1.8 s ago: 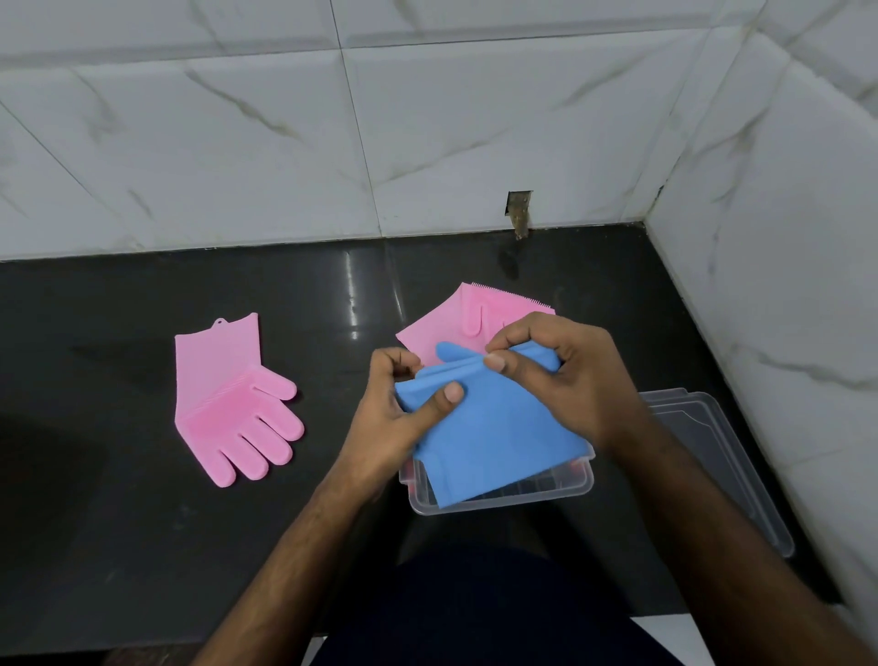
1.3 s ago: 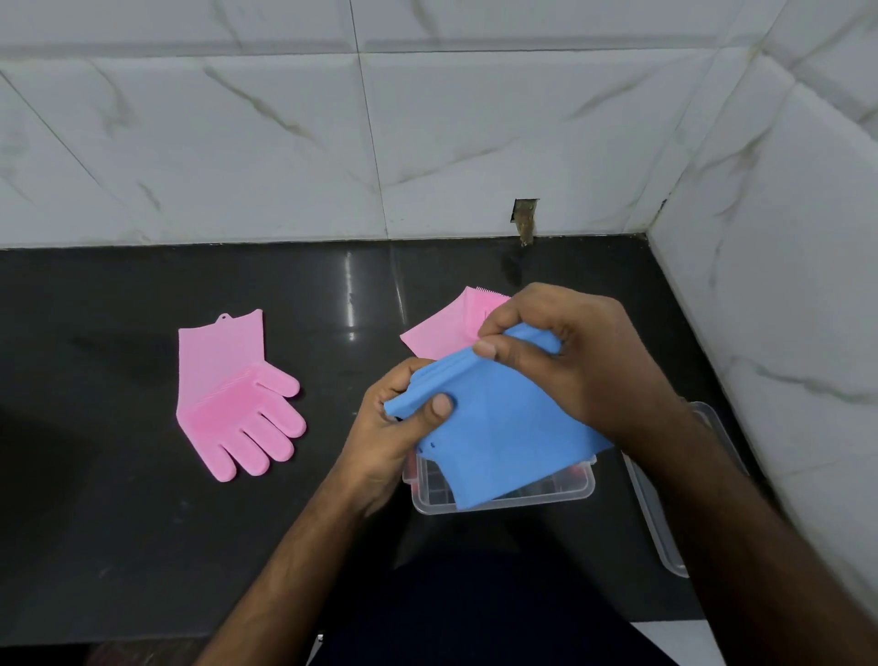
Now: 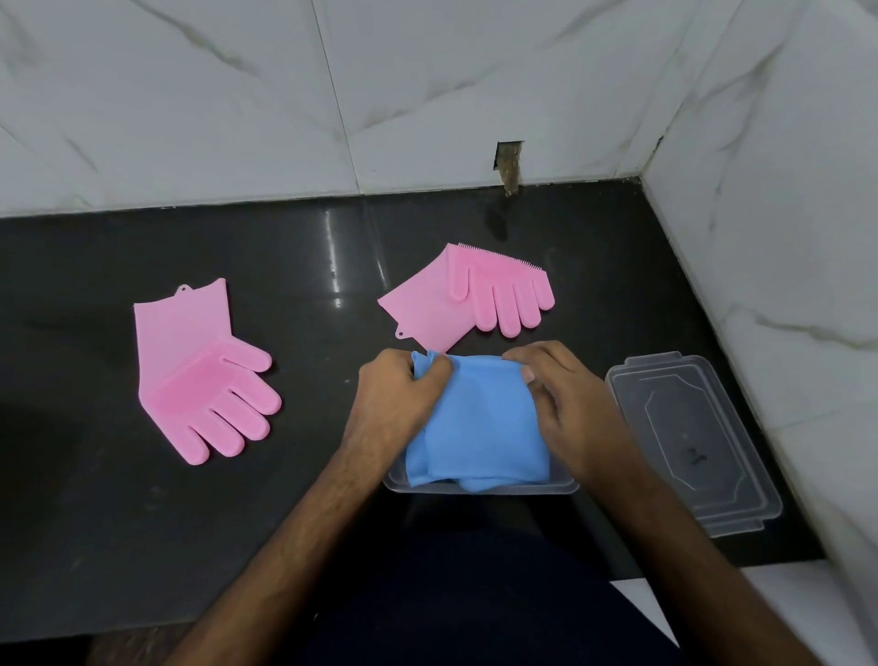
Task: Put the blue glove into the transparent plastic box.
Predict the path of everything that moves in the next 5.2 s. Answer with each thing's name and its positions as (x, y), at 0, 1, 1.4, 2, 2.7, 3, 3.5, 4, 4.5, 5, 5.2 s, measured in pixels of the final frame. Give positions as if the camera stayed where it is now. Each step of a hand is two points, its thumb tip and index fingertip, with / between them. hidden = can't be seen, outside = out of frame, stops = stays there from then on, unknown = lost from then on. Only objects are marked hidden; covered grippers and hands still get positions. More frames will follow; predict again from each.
blue silicone glove: (477, 422) (484, 426) (454, 434) (448, 428) (451, 419) (449, 419) (458, 417) (471, 421) stops
left hand: (441, 357)/(414, 389) (459, 370)/(431, 397) (444, 367)/(428, 393) (429, 442)/(441, 370) (435, 448)/(439, 363) (416, 438)/(437, 360) (400, 409)/(439, 358) (417, 433)/(456, 359) (413, 429)/(457, 365) (420, 411)/(453, 361) (429, 436)/(442, 376)
right hand: (534, 375)/(508, 359) (536, 418)/(525, 378) (464, 456)/(447, 393) (463, 462)/(438, 383) (451, 460)/(459, 358) (466, 471)/(457, 361) (498, 445)/(493, 381) (504, 474)/(498, 378) (522, 466)/(490, 379) (488, 464)/(492, 363) (471, 434)/(494, 365)

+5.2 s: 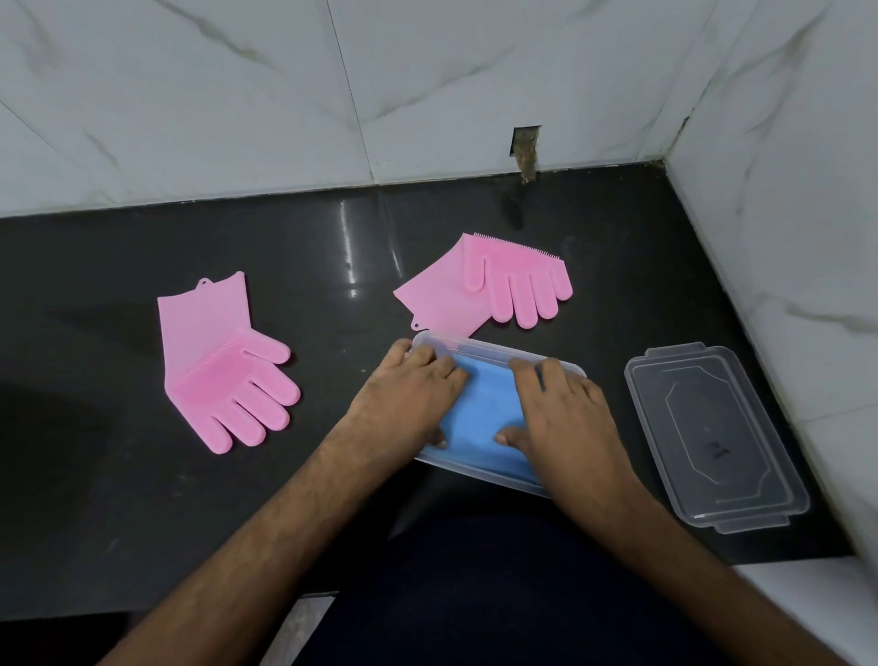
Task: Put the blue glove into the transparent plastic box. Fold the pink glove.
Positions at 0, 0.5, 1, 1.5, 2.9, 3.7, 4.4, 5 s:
blue silicone glove: (483, 415) (592, 402) stops
transparent plastic box: (488, 415) (484, 415) (485, 414) (498, 399) (594, 402) (609, 398) stops
pink silicone glove: (483, 283) (483, 283) (483, 283) (483, 283) (483, 283) (481, 275) (426, 288) (353, 462)
left hand: (445, 428)/(457, 367) (463, 462)/(445, 451) (444, 464)/(439, 450) (426, 432)/(447, 430) (512, 351)/(510, 317) (504, 286)/(485, 263) (406, 261)/(434, 273) (346, 365)/(367, 367)
right hand: (487, 426)/(511, 357) (508, 410)/(518, 371) (515, 447)/(534, 409) (564, 439)/(587, 382) (562, 337)/(581, 312) (516, 273)/(524, 253) (433, 252)/(437, 285) (335, 449)/(353, 411)

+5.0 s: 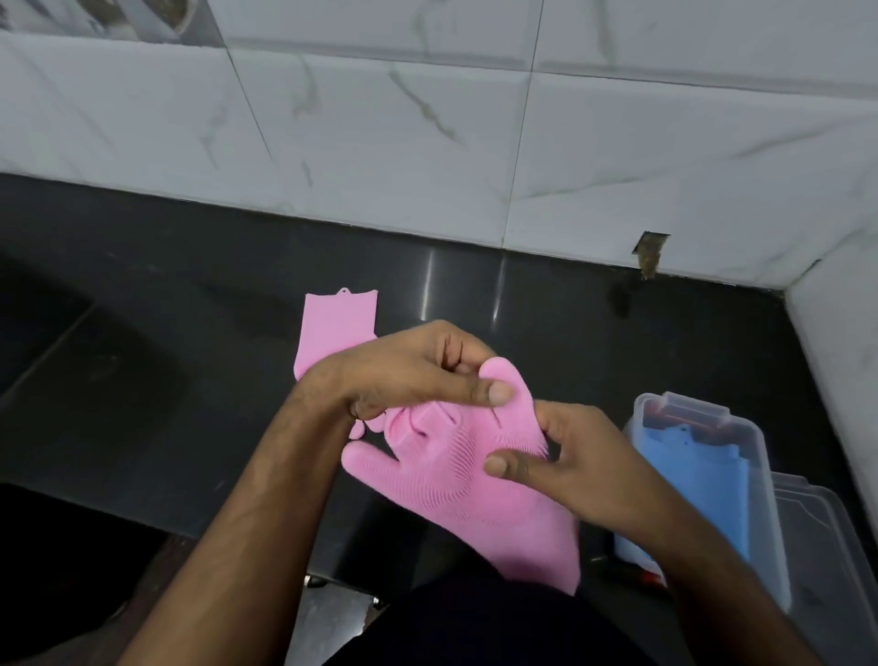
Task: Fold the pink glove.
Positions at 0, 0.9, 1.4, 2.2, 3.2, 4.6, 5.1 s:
pink silicone glove: (480, 474) (502, 426) (495, 433) (491, 416) (487, 432) (503, 366) (503, 366)
pink silicone glove: (336, 332) (336, 332) (336, 332) (336, 332) (336, 332) (351, 364) (368, 383)
left hand: (500, 391)/(509, 398) (512, 331)/(501, 332) (482, 373)/(486, 361) (470, 398)/(443, 402) (438, 443)/(420, 419) (334, 365)/(338, 369) (349, 336)/(364, 340)
right hand: (487, 454)/(486, 431) (518, 379)/(523, 361) (531, 393)/(536, 376) (490, 429)/(492, 412) (451, 445)/(468, 398) (395, 402)/(381, 359) (365, 387)/(370, 383)

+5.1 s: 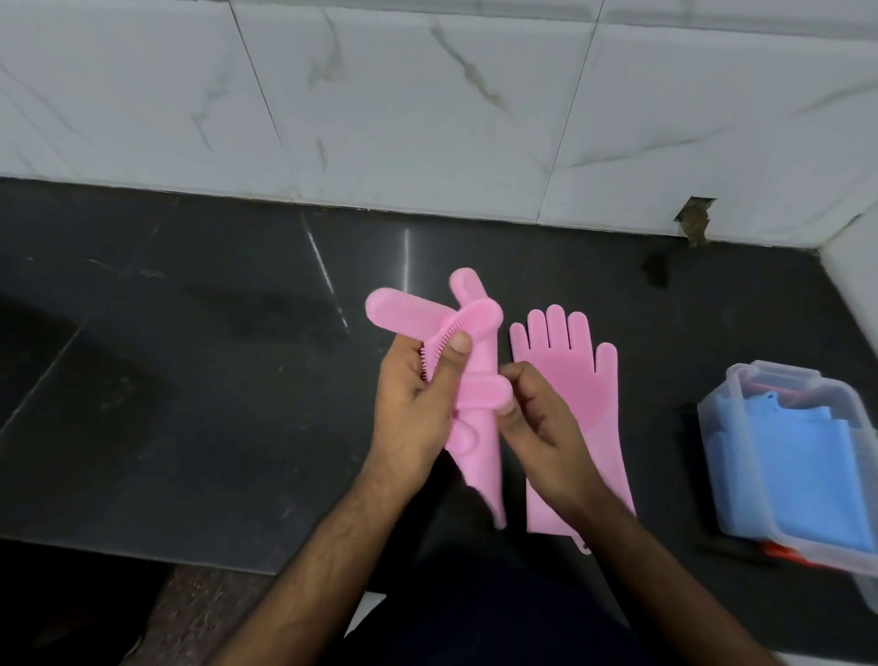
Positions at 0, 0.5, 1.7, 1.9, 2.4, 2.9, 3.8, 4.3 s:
pink silicone glove: (576, 405) (576, 405) (576, 405) (576, 405) (576, 405) (576, 405) (602, 408) (602, 408)
pink silicone glove: (464, 384) (548, 415) (615, 461) (603, 453) (581, 416) (576, 413) (570, 424) (570, 423)
left hand: (459, 335)/(465, 337) (518, 365)/(541, 360) (628, 369)/(632, 391) (571, 338)/(597, 369) (579, 348)/(558, 338) (562, 350)/(562, 324) (543, 358)/(537, 339) (551, 354)/(541, 342)
right hand: (487, 391)/(478, 385) (588, 382)/(586, 371) (604, 444)/(613, 385) (602, 431)/(611, 398) (599, 387)/(615, 326) (597, 403)/(606, 339) (592, 418)/(609, 347) (588, 409)/(610, 351)

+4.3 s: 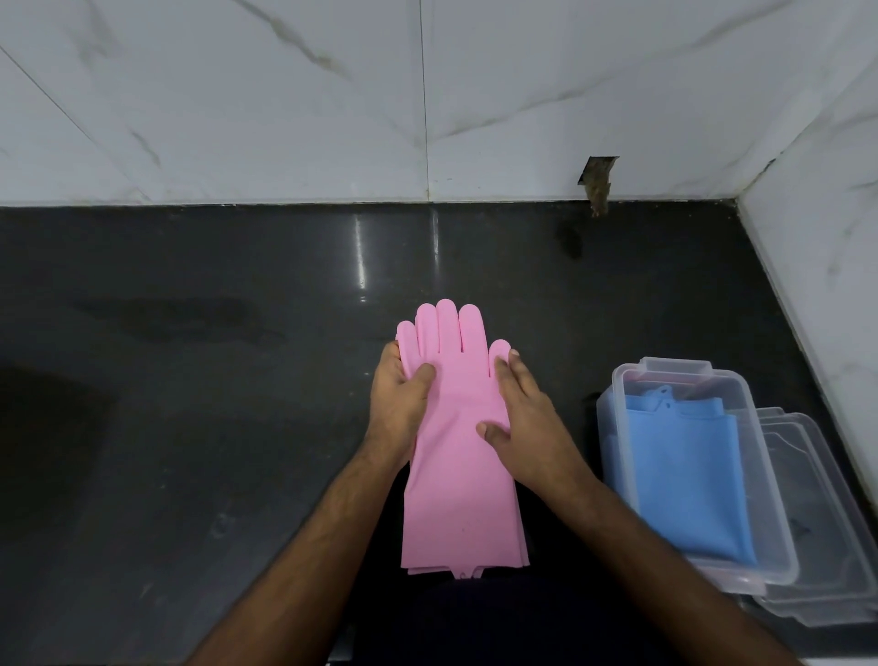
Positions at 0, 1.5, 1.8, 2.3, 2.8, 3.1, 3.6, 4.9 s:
left hand: (431, 368)/(425, 352) (406, 349)/(405, 338) (401, 360)/(394, 345) (406, 362)/(388, 345) (415, 443)/(399, 428) (405, 453)/(399, 441) (406, 456)/(405, 447) (419, 494)/(408, 479)
right hand: (479, 421)/(501, 353) (463, 437)/(461, 372) (463, 437)/(460, 371) (464, 438)/(461, 371) (463, 446)/(459, 383) (475, 460)/(476, 405) (497, 493)/(508, 454) (509, 497)/(514, 466)

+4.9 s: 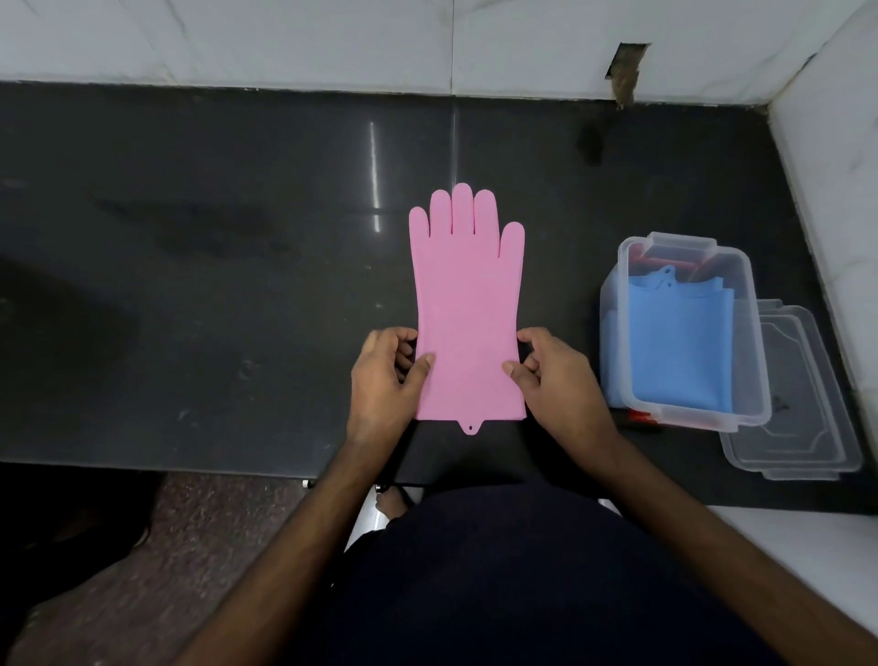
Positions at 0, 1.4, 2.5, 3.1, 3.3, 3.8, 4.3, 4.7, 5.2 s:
pink silicone glove: (468, 313) (455, 342) (491, 386) (492, 373) (491, 371) (489, 358) (488, 356) (482, 354) (481, 356)
pink silicone glove: (468, 312) (455, 342) (492, 390) (492, 373) (491, 371) (489, 358) (488, 356) (482, 354) (481, 356)
left hand: (427, 353)/(418, 340) (407, 397)/(420, 376) (441, 420)/(463, 414) (464, 364)/(436, 417) (467, 353)/(446, 403) (459, 351)/(463, 378) (458, 351)/(463, 380) (455, 346)/(442, 392) (472, 335)/(439, 343)
right hand: (510, 361)/(517, 337) (519, 392)/(489, 372) (538, 394)/(531, 383) (534, 353)/(536, 352) (534, 345)/(535, 364) (535, 325)/(538, 346) (477, 358)/(483, 314) (471, 362)/(473, 306) (469, 361)/(471, 308)

